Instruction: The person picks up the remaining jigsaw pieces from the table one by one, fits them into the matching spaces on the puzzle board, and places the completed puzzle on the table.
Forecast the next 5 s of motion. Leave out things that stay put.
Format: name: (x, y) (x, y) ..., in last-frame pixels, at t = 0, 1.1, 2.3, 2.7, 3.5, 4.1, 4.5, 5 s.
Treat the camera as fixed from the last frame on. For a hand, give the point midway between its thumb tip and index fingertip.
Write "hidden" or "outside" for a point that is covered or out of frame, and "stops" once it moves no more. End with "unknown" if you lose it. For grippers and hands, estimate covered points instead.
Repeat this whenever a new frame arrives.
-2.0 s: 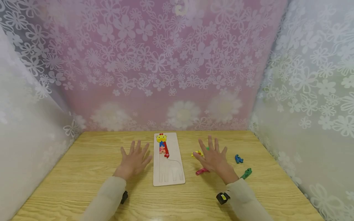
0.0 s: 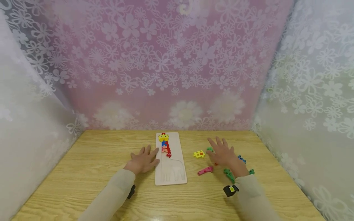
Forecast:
small green jigsaw piece: (210, 150) (210, 150) (201, 149) (191, 152) (176, 156) (172, 156) stops
right hand: (211, 144) (212, 151) (203, 148) (194, 152) (178, 157) (175, 157) stops

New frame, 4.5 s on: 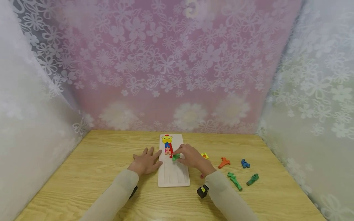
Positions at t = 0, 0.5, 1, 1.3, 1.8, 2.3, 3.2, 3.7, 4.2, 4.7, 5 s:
small green jigsaw piece: (176, 158) (174, 159) (171, 159) (170, 158) (169, 159) stops
right hand: (178, 158) (177, 159) (174, 159) (173, 159) stops

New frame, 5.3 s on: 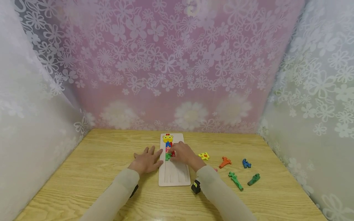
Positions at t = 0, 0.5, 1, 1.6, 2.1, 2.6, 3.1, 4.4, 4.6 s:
right hand: (173, 156) (182, 153) (195, 152) (207, 152) (211, 155) (207, 157) (207, 160) stops

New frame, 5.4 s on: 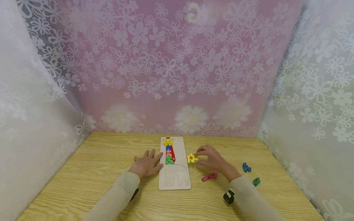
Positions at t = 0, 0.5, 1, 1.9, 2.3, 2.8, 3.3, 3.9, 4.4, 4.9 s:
yellow jigsaw piece with a red spot: (192, 158) (184, 161) (177, 163) (171, 165) stops
right hand: (198, 159) (190, 161) (183, 164) (176, 164) stops

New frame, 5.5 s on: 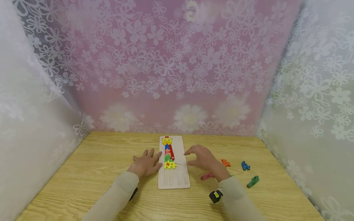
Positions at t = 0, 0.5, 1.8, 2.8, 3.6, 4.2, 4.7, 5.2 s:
blue jigsaw piece: (246, 166) hidden (246, 165) (246, 168) (223, 157) (206, 157) (196, 159) (189, 161)
right hand: (189, 160) (215, 162) (246, 166) (246, 169) (224, 158) (207, 158) (197, 160) (189, 163)

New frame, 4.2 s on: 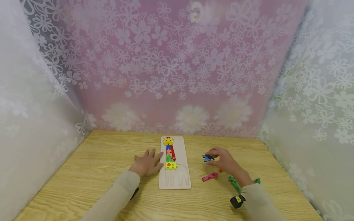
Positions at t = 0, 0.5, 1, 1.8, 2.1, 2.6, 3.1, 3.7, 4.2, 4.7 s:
blue jigsaw piece: (208, 158) (198, 159) (191, 162) (184, 165) (183, 165) (181, 165) stops
right hand: (209, 159) (199, 161) (191, 163) (185, 166) (184, 166) (182, 167) stops

